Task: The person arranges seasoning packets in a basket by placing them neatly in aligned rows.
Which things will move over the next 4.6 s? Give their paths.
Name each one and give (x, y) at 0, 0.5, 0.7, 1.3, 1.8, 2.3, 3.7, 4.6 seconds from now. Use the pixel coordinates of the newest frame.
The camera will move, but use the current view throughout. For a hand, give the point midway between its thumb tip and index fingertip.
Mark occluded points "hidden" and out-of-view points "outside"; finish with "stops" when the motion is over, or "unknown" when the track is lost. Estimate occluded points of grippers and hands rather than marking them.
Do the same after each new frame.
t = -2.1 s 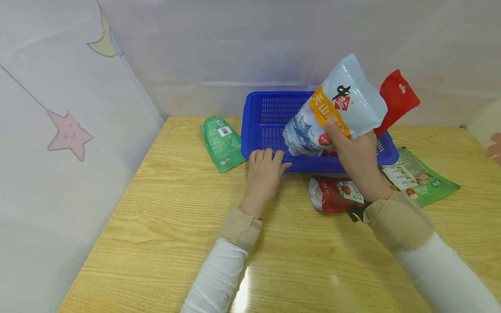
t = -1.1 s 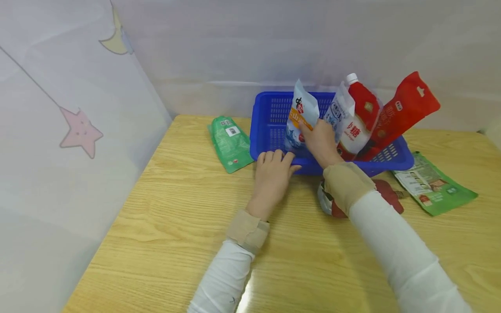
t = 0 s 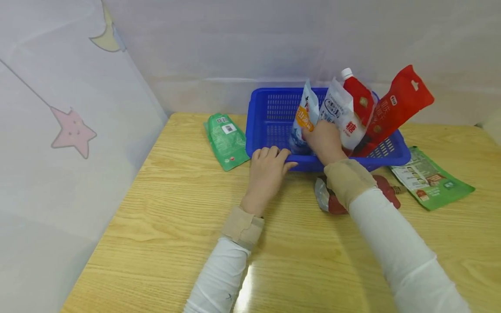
left hand: (298, 160) (298, 159) (298, 160) (298, 160) (298, 160) (298, 159) (295, 160) (267, 133)
right hand: (316, 130) (319, 134) (319, 135) (318, 136) (321, 146) (339, 166) (346, 171) (346, 170)

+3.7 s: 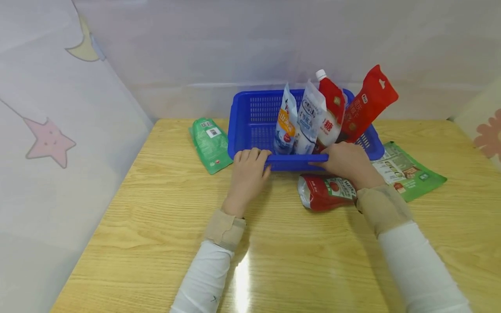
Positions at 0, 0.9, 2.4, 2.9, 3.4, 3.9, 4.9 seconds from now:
left hand: (275, 159) (246, 135) (215, 147) (218, 152) (218, 154) (220, 157) (222, 152)

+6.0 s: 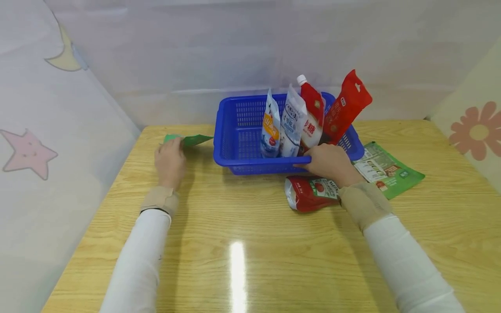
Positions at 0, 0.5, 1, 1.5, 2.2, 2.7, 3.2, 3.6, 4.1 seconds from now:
plain green salt pouch with white lettering: (188, 141) (166, 138) (174, 146) (174, 146) (219, 158) (252, 165) (260, 172) stops
left hand: (186, 141) (158, 139) (160, 140) (158, 140) (204, 146) (238, 154) (246, 157) stops
right hand: (309, 168) (310, 168) (308, 168) (308, 168) (309, 169) (309, 167) (304, 156) (304, 154) (279, 178)

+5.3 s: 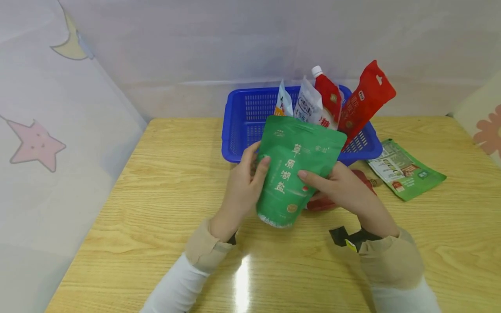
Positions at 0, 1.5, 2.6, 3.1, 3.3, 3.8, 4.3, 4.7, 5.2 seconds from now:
plain green salt pouch with white lettering: (294, 170) (320, 142) (304, 141) (293, 131) (284, 123) (248, 116) (229, 121) (214, 117) (232, 106)
left hand: (272, 150) (270, 162) (260, 148) (249, 145) (243, 143) (241, 139) (236, 137) (233, 136) (238, 124)
right hand: (302, 168) (314, 154) (301, 165) (322, 150) (322, 155) (323, 160) stops

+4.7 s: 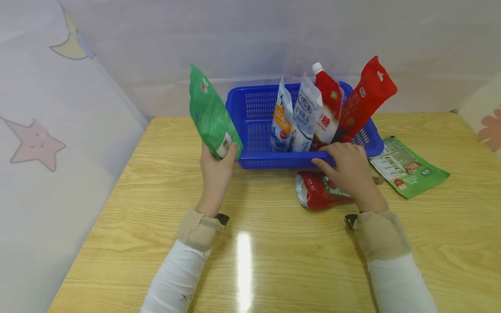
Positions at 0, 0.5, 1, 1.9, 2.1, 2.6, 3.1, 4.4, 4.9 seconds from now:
plain green salt pouch with white lettering: (213, 116) (231, 104) (247, 103) (267, 116) (262, 115) (253, 114) (259, 113) stops
left hand: (232, 135) (238, 122) (252, 120) (262, 138) (261, 141) (259, 139) (266, 144) (271, 140) (270, 143)

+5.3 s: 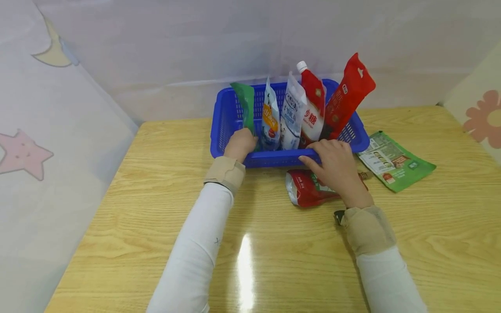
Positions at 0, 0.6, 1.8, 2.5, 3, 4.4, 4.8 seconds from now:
left hand: (258, 141) (262, 144) (255, 121) (256, 117) (252, 127) (266, 164) (266, 164)
right hand: (311, 155) (311, 155) (330, 152) (331, 152) (331, 152) (329, 151) (337, 160)

